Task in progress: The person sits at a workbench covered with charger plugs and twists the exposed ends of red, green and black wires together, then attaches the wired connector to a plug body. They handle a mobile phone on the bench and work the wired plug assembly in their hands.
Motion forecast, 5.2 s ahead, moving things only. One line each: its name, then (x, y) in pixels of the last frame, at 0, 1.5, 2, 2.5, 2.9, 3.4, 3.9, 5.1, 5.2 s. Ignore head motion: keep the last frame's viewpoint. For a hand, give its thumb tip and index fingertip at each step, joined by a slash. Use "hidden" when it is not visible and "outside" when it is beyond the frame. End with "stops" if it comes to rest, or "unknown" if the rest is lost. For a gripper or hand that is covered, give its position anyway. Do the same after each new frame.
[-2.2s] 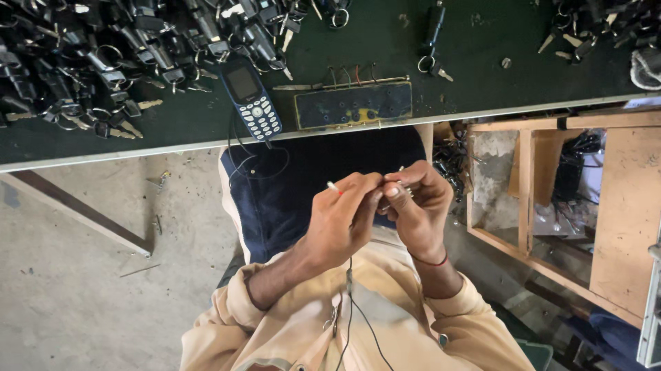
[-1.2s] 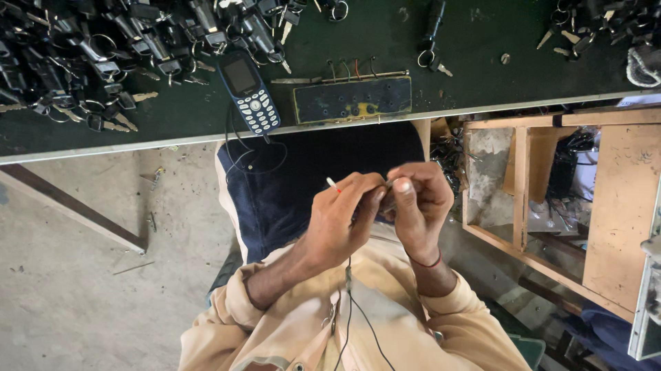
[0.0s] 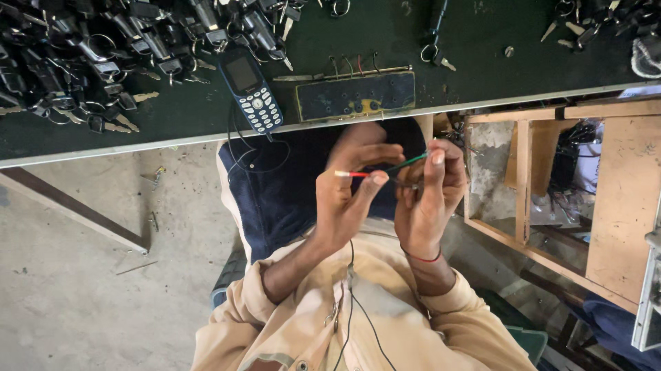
black ignition switch with wired cable: (390, 173) (358, 175) (390, 175) (374, 159) (379, 161) (368, 161) (368, 182) (284, 172) (306, 170)
black-headed keys on a ring: hidden hidden hidden hidden hidden hidden hidden (516, 158) (489, 169)
left hand: (384, 176)/(359, 146) (364, 173)/(366, 164) (389, 170)/(391, 154) (374, 161)/(376, 157) (377, 159)/(386, 159) (364, 150)/(377, 158) (367, 155)/(353, 105) (280, 184)/(294, 153) (300, 187)/(320, 154)
right hand: (437, 156)/(428, 147) (381, 175)/(381, 152) (436, 172)/(429, 135) (407, 155)/(400, 156) (419, 147)/(408, 148) (428, 153)/(398, 137) (362, 207)/(358, 171) (494, 171)/(486, 149) (477, 173)/(458, 157)

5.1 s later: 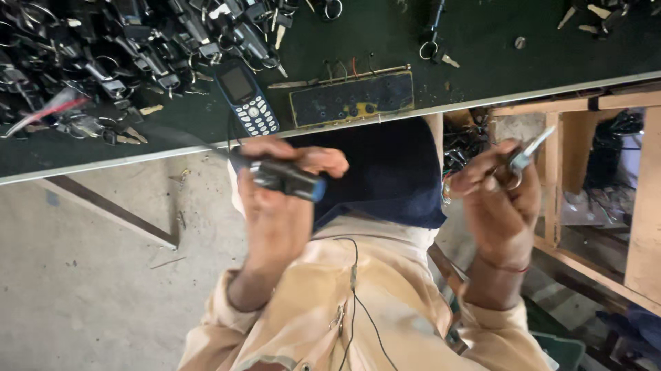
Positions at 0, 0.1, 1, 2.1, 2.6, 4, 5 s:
black ignition switch with wired cable: (281, 177) (304, 176) (345, 182) (357, 180) (382, 187) outside outside
black-headed keys on a ring: (522, 160) (492, 172) (436, 196) (442, 205) (439, 217) hidden (347, 17)
left hand: (263, 194)/(281, 162) (282, 197)/(309, 161) (352, 200)/(345, 164) (369, 191)/(361, 161) (388, 195)/(383, 168) (368, 189)/(373, 176) (354, 191)/(361, 180)
right hand: (498, 173)/(490, 150) (477, 177)/(458, 159) (424, 182)/(428, 172) (428, 189)/(427, 178) (433, 198)/(428, 185) outside outside

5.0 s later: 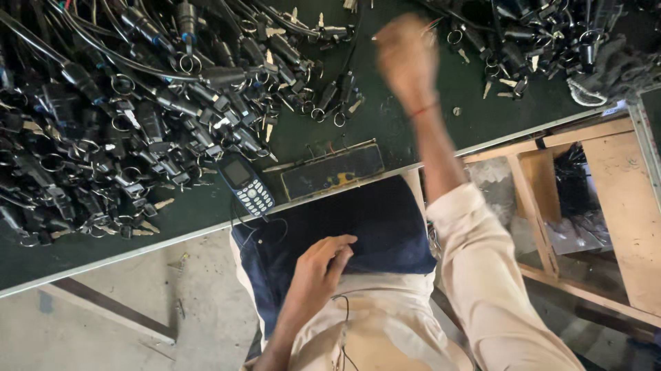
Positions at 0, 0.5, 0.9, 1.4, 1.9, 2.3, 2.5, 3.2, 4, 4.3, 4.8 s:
black ignition switch with wired cable: hidden hidden (426, 109) (347, 198) (371, 240) (338, 234) (372, 229) (372, 240) (364, 236) (366, 240) (372, 223)
left hand: (346, 251)/(351, 240) (355, 248)/(361, 237) (353, 239)/(341, 214) (350, 237)/(356, 233) (360, 253)/(364, 250) (334, 241)/(343, 234) (362, 235)/(368, 225) (369, 244)/(370, 239) (354, 241)/(358, 238) (360, 248)/(361, 246) (363, 227)/(369, 219)
right hand: (358, 44)/(374, 30) outside (439, 91)/(427, 83) (397, 201)/(386, 177) (382, 223)/(370, 225) (382, 218)/(370, 221) (382, 222)/(371, 214) (379, 227)/(372, 227) (374, 230)/(362, 221) (364, 234)/(356, 237) (403, 214)/(385, 202)

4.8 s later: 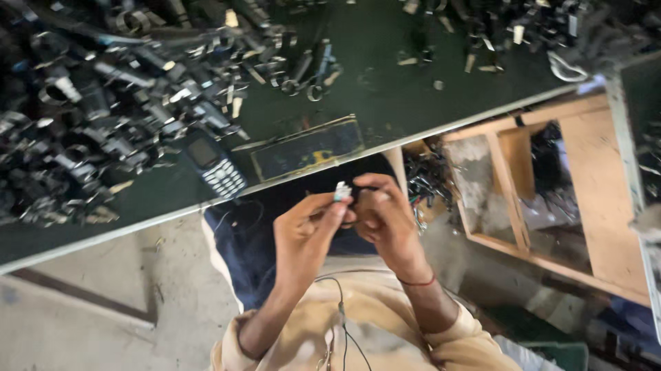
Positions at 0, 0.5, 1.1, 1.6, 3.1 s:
black ignition switch with wired cable: (349, 204) (333, 211) (327, 213) (330, 217) (287, 198)
black-headed keys on a ring: hidden hidden hidden (355, 234) (366, 196)
left hand: (339, 208)/(346, 200) (318, 203)/(326, 198) (325, 210)/(330, 197) (325, 229)/(334, 198) (279, 213)/(283, 187)
right hand: (380, 194)/(362, 182) (374, 203)/(355, 184) (349, 227)/(332, 220) (362, 224)/(342, 216) (376, 195)/(365, 196)

